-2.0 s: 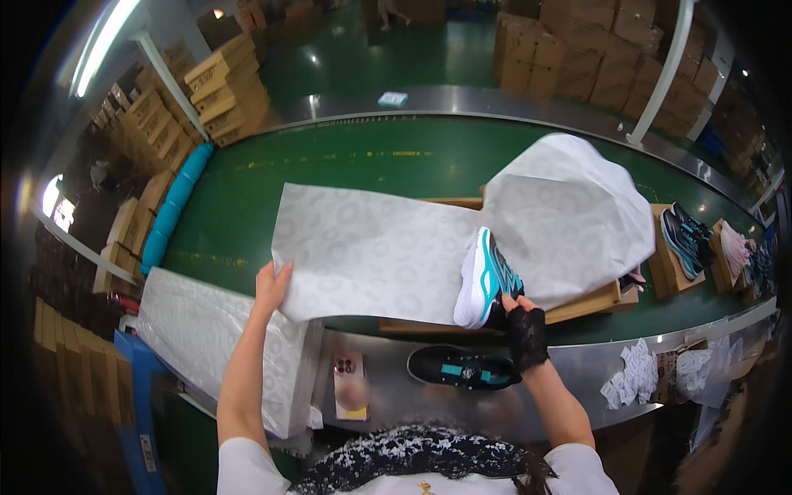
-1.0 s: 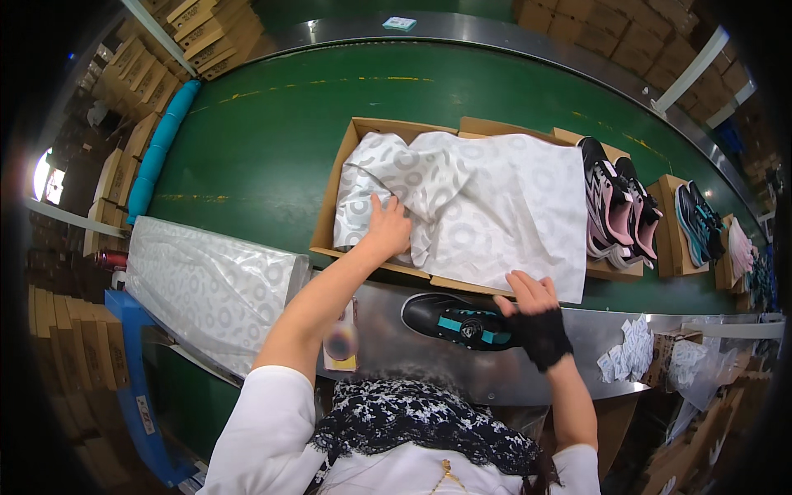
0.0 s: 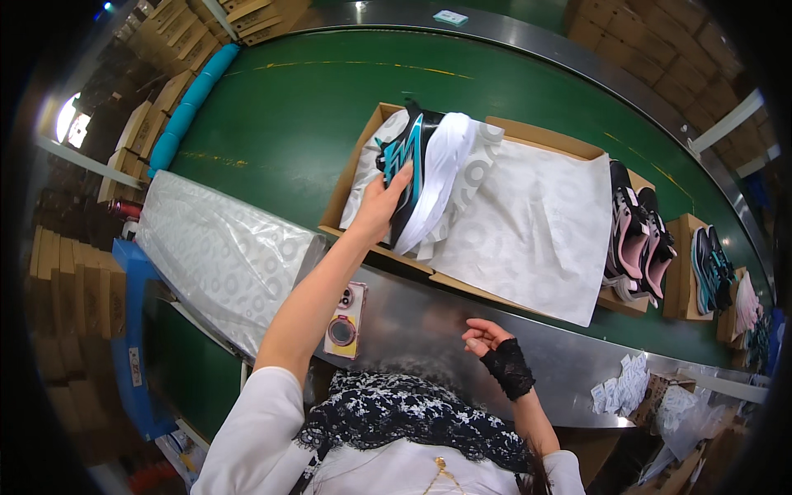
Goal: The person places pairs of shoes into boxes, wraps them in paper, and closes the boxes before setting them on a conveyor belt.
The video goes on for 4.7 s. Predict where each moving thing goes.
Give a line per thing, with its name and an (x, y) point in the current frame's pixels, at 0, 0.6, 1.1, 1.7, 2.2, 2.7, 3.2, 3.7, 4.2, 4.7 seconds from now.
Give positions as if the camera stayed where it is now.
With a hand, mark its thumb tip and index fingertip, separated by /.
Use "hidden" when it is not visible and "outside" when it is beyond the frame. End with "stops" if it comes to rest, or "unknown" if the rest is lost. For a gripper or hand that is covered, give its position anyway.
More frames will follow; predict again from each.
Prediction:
brown cardboard shoe box: (458, 210) (449, 189) (440, 204) (191, 310) (177, 394) stops
black and pink sneaker: (625, 229) (625, 229) (625, 229) (625, 229) (625, 229) (610, 226) (568, 281) (447, 357) stops
black and pink sneaker: (655, 244) (655, 244) (655, 244) (655, 244) (636, 247) (633, 240) (618, 277) (503, 366) stops
brown cardboard shoe box: (625, 266) (625, 266) (625, 266) (625, 266) (625, 266) (625, 266) (625, 266) (625, 266) (593, 287) (573, 244)
left hand: (411, 173)/(415, 181) (353, 194)/(373, 202) (370, 189)/(398, 197) (178, 358)/(198, 347) (332, 281)/(333, 273) (602, 220)/(614, 200) (563, 243)/(569, 229) (451, 370)/(449, 355) (516, 314)/(517, 281) (497, 279)/(482, 269)
right hand: (470, 342)/(471, 320) (505, 259)/(499, 232) (515, 235)/(501, 198) (644, 254)/(654, 248) (644, 221)/(648, 213) (647, 204)/(644, 203) (640, 256)/(637, 248) (535, 307)/(538, 292) (597, 310)/(629, 283) (589, 374)/(593, 373)

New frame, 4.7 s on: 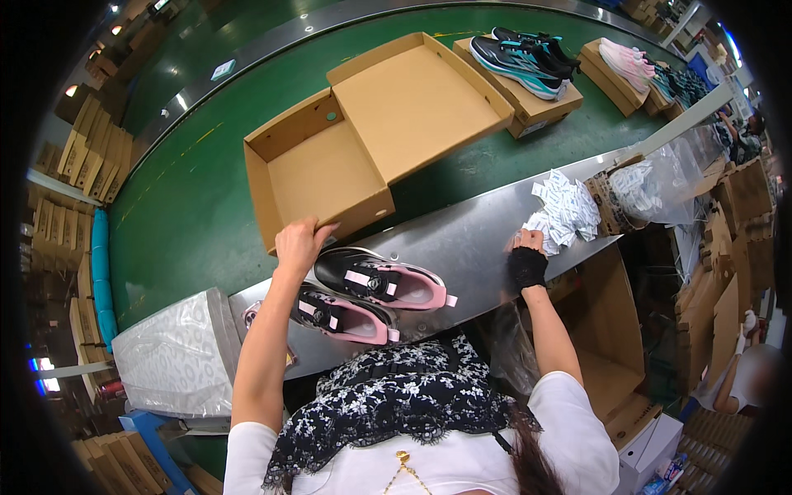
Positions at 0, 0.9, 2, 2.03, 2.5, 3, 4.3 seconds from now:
brown cardboard shoe box: (353, 148) (340, 169) (305, 178) (305, 178) (305, 178) (305, 178) (319, 177)
white patterned wrapping paper: hidden hidden (124, 272) (145, 264) (318, 198) (358, 162) (341, 162)
left hand: (331, 227)/(315, 230) (217, 371)/(201, 374) (126, 281)/(135, 281) (144, 256)/(154, 259) (284, 243)/(262, 212) (240, 240)/(243, 244) (311, 221)/(302, 205)
right hand: (517, 236)/(522, 232) (348, 253)/(334, 236) (296, 297)/(272, 257) (280, 307)/(259, 264) (511, 118)/(510, 121) (412, 271)/(414, 258) (389, 213)/(393, 201)

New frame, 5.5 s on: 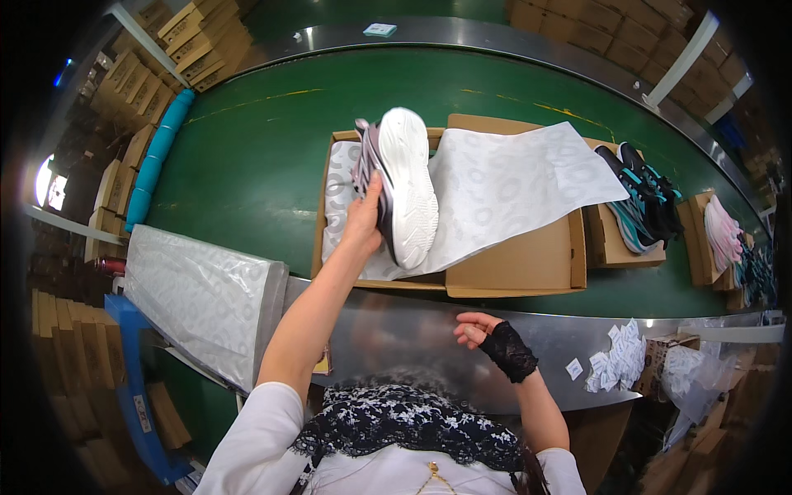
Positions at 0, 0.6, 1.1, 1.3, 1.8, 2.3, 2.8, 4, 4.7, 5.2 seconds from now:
brown cardboard shoe box: (445, 210) (417, 210) (415, 198) (428, 233) (472, 292) (425, 260) (175, 373) hidden hidden hidden
black and teal sneaker: (625, 204) (625, 204) (625, 204) (625, 204) (625, 204) (625, 204) (625, 204) (484, 232) (440, 269) (373, 347)
black and teal sneaker: (652, 188) (652, 188) (652, 188) (652, 188) (652, 188) (652, 188) (652, 188) (532, 220) (518, 219) (452, 357)
brown cardboard shoe box: (615, 223) (615, 223) (615, 223) (615, 223) (615, 223) (615, 223) (584, 207) (497, 245) stops
left hand: (375, 182)/(386, 194) (336, 223)/(352, 226) (343, 192)/(372, 196) (359, 228)/(380, 231) (388, 215)/(387, 220) (341, 264)/(364, 254) (187, 417)/(195, 402) (503, 196)/(502, 186) (426, 233)/(429, 221) (387, 284)/(369, 254)
right hand: (464, 328)/(458, 319) (471, 288)/(458, 259) (482, 257)/(456, 219) (499, 304)/(473, 276) (523, 354)/(514, 345) (526, 303)/(537, 281) (585, 231)/(581, 238) (546, 193)/(546, 184) (552, 215)/(551, 206) (476, 370)/(472, 366)

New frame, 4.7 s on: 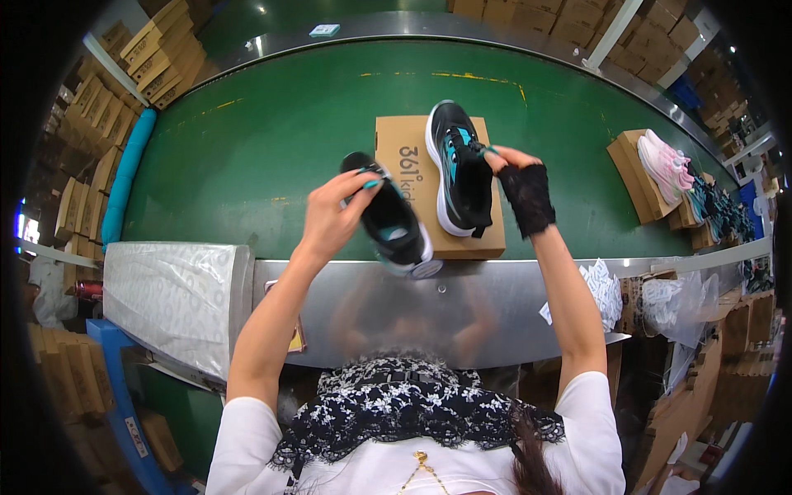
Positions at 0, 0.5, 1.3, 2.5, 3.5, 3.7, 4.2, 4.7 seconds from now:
black and teal sneaker: (389, 214) (341, 318) stops
black and teal sneaker: (459, 167) (419, 314) stops
left hand: (374, 189)/(376, 179) (347, 251)/(328, 227) (376, 128)/(386, 151) (284, 243)/(284, 235) (298, 299)/(301, 294) (287, 293)/(289, 286) (218, 306)/(198, 301) (161, 305)/(162, 309)
right hand: (493, 160)/(493, 155) (448, 329)/(442, 324) (479, 200)/(504, 163) (477, 277)/(466, 263) unknown

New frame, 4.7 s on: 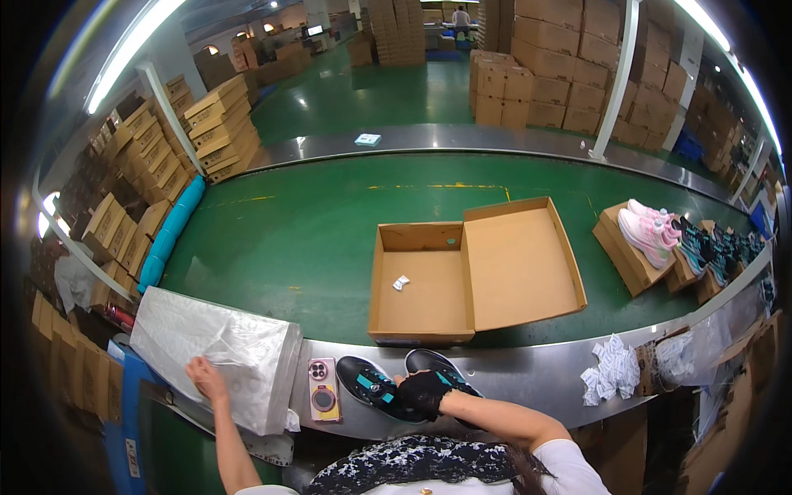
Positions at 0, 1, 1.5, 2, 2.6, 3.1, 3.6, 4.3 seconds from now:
black and teal sneaker: (375, 389) (375, 389) (381, 384) (387, 386) (418, 279) hidden hidden hidden
black and teal sneaker: (443, 375) (443, 375) (443, 375) (443, 375) (443, 375) (443, 375) (457, 382) (427, 293)
brown cardboard shoe box: (467, 275) (467, 275) (467, 275) (467, 275) (467, 275) (453, 266) (448, 257) (448, 257)
white patterned wrapping paper: (217, 353) (492, 289) (521, 244) (473, 253) (447, 257) (462, 242) (459, 262) (459, 262)
left hand: (200, 357)/(199, 361) (346, 299)/(331, 269) (382, 314)/(389, 323) (358, 292)/(352, 280) (329, 255)/(331, 254) (436, 297)/(432, 271) (432, 379)/(439, 347) (414, 326)/(404, 292)
right hand: (398, 398)/(404, 387) (634, 282)/(634, 283) (402, 409)/(407, 401) (404, 416)/(406, 413) (417, 299)/(428, 294) (457, 334)/(469, 315) (491, 410)/(491, 410) (469, 333)/(458, 345)

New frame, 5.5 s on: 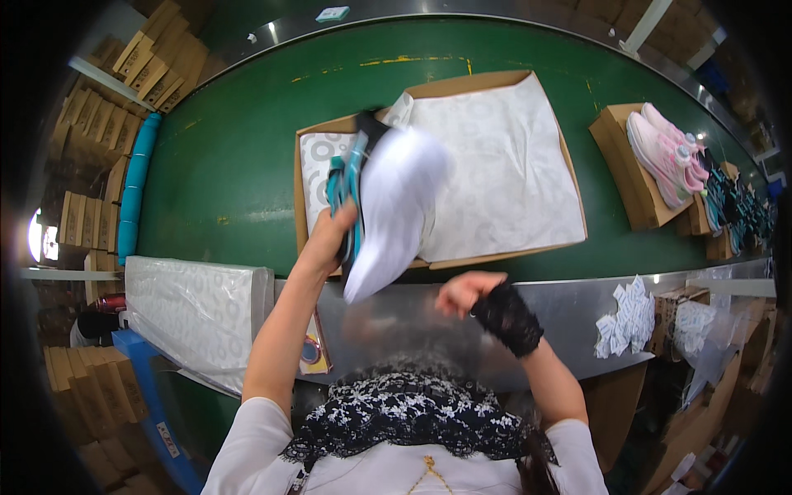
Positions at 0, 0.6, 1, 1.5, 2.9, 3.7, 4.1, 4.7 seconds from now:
brown cardboard shoe box: (439, 176) (387, 162) (388, 192) (306, 216) hidden hidden hidden hidden
pink and white sneaker: (658, 158) (658, 158) (658, 158) (658, 158) (658, 158) (658, 158) (517, 178) (408, 333)
pink and white sneaker: (676, 142) (676, 142) (676, 142) (676, 142) (676, 142) (676, 142) (569, 166) (484, 296)
brown cardboard shoe box: (636, 171) (636, 171) (636, 171) (636, 171) (620, 170) (543, 267) stops
left hand: (363, 209)/(369, 201) (319, 197)/(339, 199) (337, 211)/(346, 216) (222, 260)/(257, 242) outside unknown
right hand: (454, 294)/(446, 287) (467, 249)/(465, 219) (461, 251)/(434, 228) (492, 239)/(488, 202) (626, 211)/(624, 221) (518, 287)/(514, 266) (543, 241)/(555, 201) (443, 375)/(453, 319)

